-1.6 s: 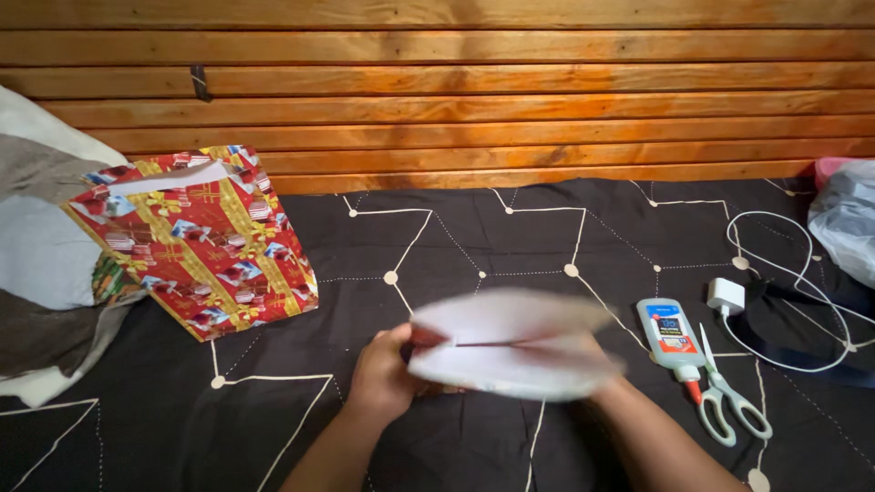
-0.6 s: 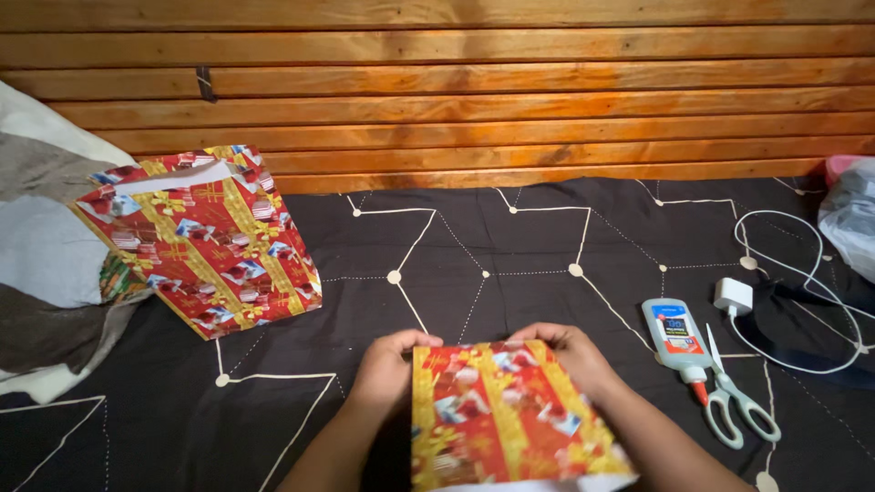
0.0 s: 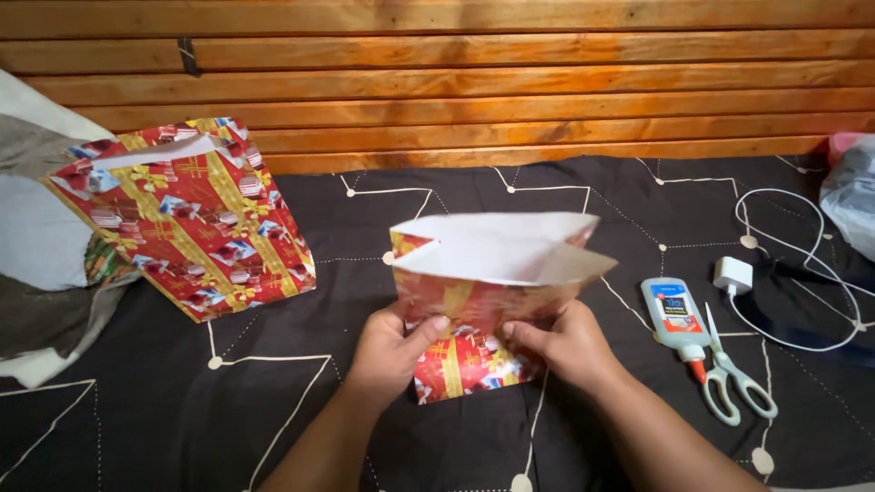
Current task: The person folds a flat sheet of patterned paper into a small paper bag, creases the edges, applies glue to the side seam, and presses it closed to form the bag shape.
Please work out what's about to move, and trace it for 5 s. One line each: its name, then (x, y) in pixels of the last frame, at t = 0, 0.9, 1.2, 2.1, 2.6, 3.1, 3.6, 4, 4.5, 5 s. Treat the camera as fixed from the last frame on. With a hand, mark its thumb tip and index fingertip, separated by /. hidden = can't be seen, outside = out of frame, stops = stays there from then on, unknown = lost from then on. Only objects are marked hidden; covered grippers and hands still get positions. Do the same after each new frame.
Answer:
small red and gold patterned paper bag: (485, 303) (465, 298) (465, 313) (468, 299) (472, 301) (470, 311) (475, 311) (471, 310) (474, 309) (411, 281)
left hand: (440, 323)/(449, 309) (437, 383)/(443, 349) (442, 385)/(449, 343) (443, 361)/(442, 323) (436, 366)/(422, 340) (454, 379)/(472, 351) (491, 404)/(475, 346) (457, 392)/(412, 336) (474, 398)/(477, 347) (406, 329)/(423, 315)
right hand: (510, 331)/(507, 322) (517, 369)/(508, 347) (516, 373)/(506, 350) (511, 362)/(502, 332) (522, 364)/(522, 344) (516, 355)/(532, 321) (487, 423)/(487, 352) (486, 424)/(516, 344) (526, 369)/(546, 321) (469, 360)/(490, 299)

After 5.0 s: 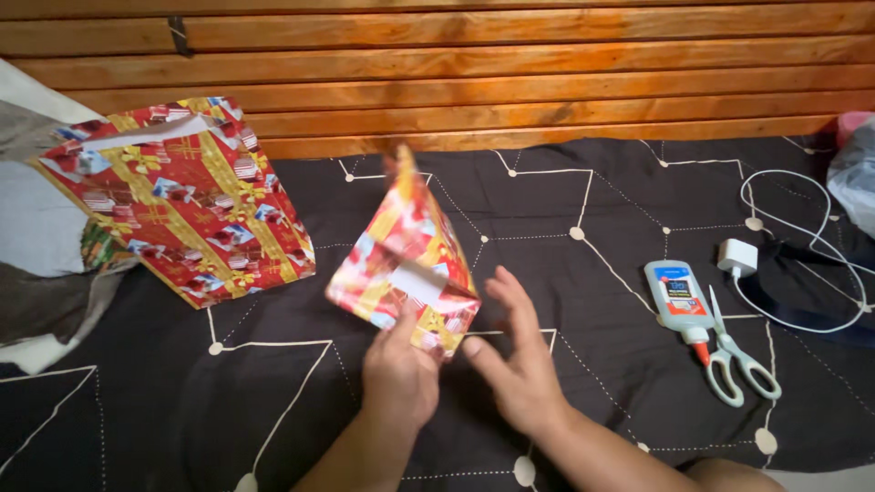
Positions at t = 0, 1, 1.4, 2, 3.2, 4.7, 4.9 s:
small red and gold patterned paper bag: (407, 262) (464, 295) (459, 294) (467, 288) (481, 291) (470, 293) (472, 296)
left hand: (404, 311)/(421, 297) (423, 324)/(425, 294) (493, 384)/(470, 323) (479, 338)/(464, 300) (465, 242)/(446, 202) (407, 338)/(397, 316) (426, 334)/(413, 318)
right hand: (468, 340)/(489, 278) (504, 320)/(502, 308) (492, 335)/(486, 299) (474, 377)/(491, 319) (468, 250)/(475, 225) (520, 343)/(533, 296) (534, 316)/(541, 299)

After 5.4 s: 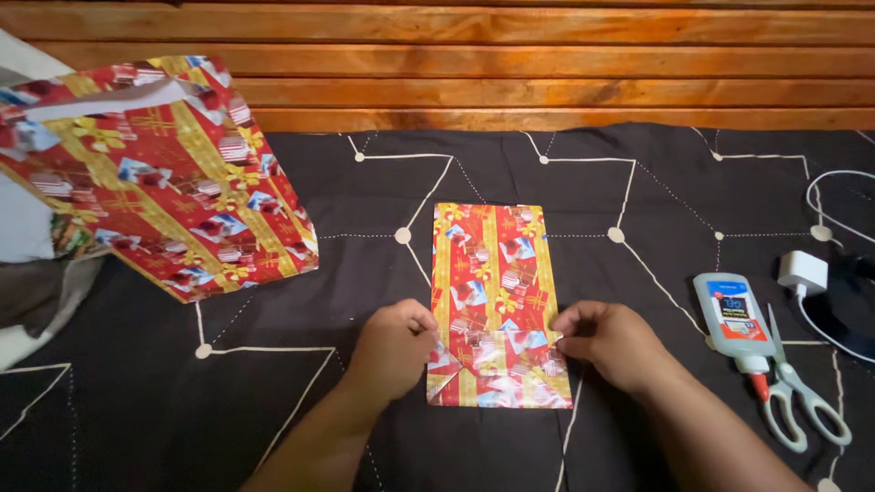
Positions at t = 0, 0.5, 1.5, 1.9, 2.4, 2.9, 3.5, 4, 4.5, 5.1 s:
glue bottle with orange cap: (734, 318) (734, 318) (734, 318) (734, 318) (734, 318) (747, 295) (680, 264) (630, 312) (633, 282) (589, 272)
left hand: (435, 334)/(434, 331) (436, 323)/(433, 319) (509, 389)/(482, 320) (493, 386)/(446, 310) (445, 338)/(455, 292) (468, 334)/(481, 312) (461, 308)/(453, 298) (477, 327)/(498, 306) (498, 336)/(501, 293) (492, 333)/(492, 290)
right hand: (560, 346)/(557, 333) (564, 330)/(563, 329) (500, 423)/(511, 330) (504, 427)/(541, 327) (665, 316)/(710, 268) (735, 296)/(755, 287) (666, 265)/(656, 239) (612, 327)/(614, 290) (617, 294)/(625, 256) (574, 281)/(578, 251)

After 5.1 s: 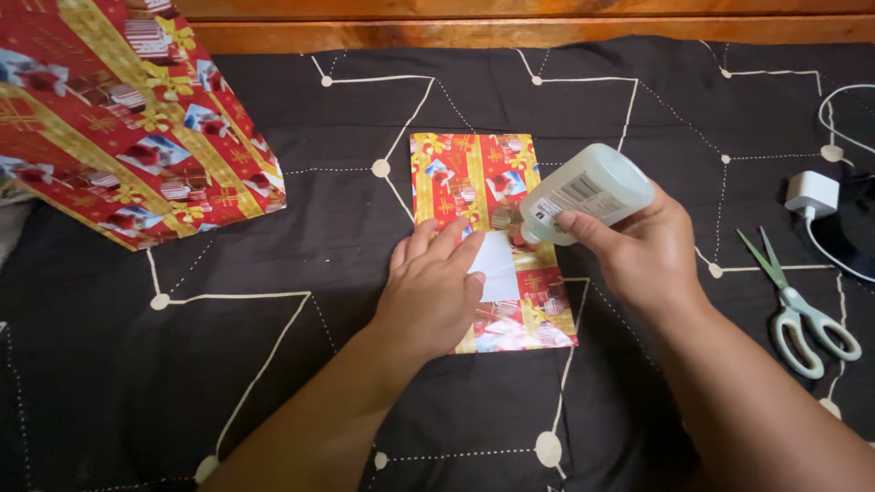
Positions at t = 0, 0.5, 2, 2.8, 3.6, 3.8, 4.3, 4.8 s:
glue bottle with orange cap: (585, 197) (574, 196) (570, 204) (588, 211) (549, 205) (568, 192) (535, 229) (468, 257)
left hand: (479, 279)/(478, 233) (477, 279)/(475, 236) (475, 279)/(476, 237) (475, 277)/(475, 237) (477, 280)/(475, 238) (472, 280)/(472, 219) (418, 276)/(417, 258) (435, 280)/(429, 253)
right hand: (566, 217)/(571, 184) (560, 213)/(566, 182) (560, 219)/(567, 185) (577, 226)/(584, 190) (543, 217)/(553, 187) (559, 208)/(571, 173) (553, 234)/(562, 198) (502, 261)/(507, 226)

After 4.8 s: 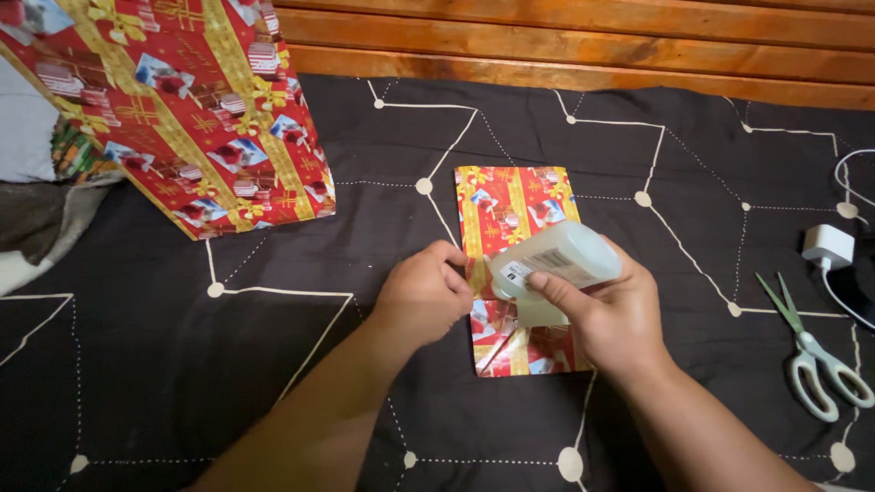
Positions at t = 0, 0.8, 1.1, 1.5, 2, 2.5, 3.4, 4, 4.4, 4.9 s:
glue bottle with orange cap: (552, 262) (549, 262) (559, 252) (539, 268) (560, 245) (574, 236) (620, 281) (721, 257) (671, 268) (679, 272)
left hand: (466, 293)/(460, 268) (466, 302)/(460, 260) (465, 303)/(460, 259) (464, 301)/(460, 258) (464, 301)/(459, 257) (460, 301)/(458, 257) (506, 381)/(500, 344) (476, 321)/(473, 300) (456, 296)/(462, 266) (475, 310)/(472, 255)
right hand: (537, 279)/(543, 248) (532, 277)/(538, 252) (541, 269)/(547, 246) (522, 282)/(529, 253) (542, 260)/(550, 239) (551, 252)/(562, 225) (601, 292)/(603, 264) (722, 244)/(707, 233) (674, 252)/(683, 253) (592, 317)/(610, 287)

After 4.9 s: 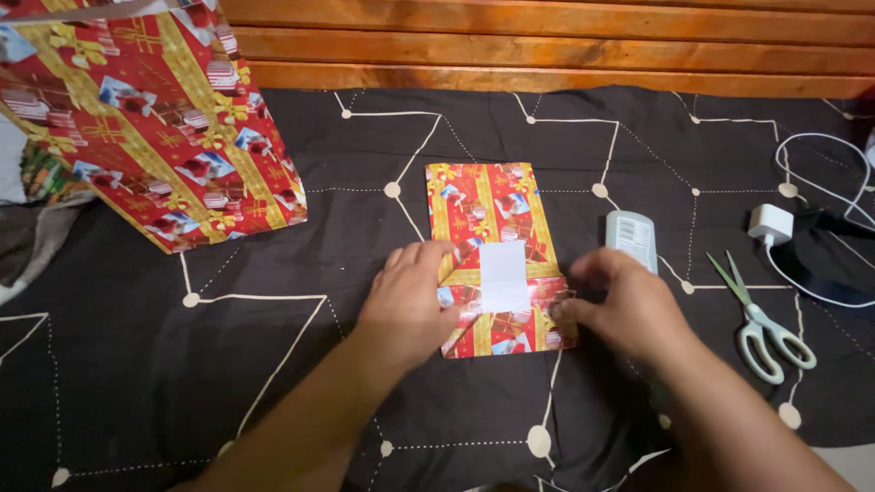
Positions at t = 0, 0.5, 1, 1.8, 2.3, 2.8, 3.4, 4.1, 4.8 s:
small red and gold patterned paper bag: (495, 260) (494, 260) (497, 266) (494, 270) (495, 272) (495, 274) (496, 272) (499, 273) (504, 279)
glue bottle with orange cap: (632, 246) (632, 246) (632, 246) (632, 246) (632, 246) (632, 246) (632, 246) (628, 251) (637, 296)
left hand: (451, 304)/(445, 252) (473, 350)/(461, 248) (466, 342)/(476, 262) (497, 356)/(480, 285) (482, 342)/(474, 288) (504, 365)/(497, 298) (466, 350)/(448, 290) (461, 341)/(462, 299) (468, 391)/(469, 295)
right hand: (565, 304)/(581, 275) (550, 344)/(576, 263) (554, 359)/(537, 289) (532, 365)/(524, 286) (501, 390)/(520, 295) (491, 405)/(508, 298) (551, 430)/(535, 302) (620, 267)/(637, 254) (625, 325)/(621, 290)

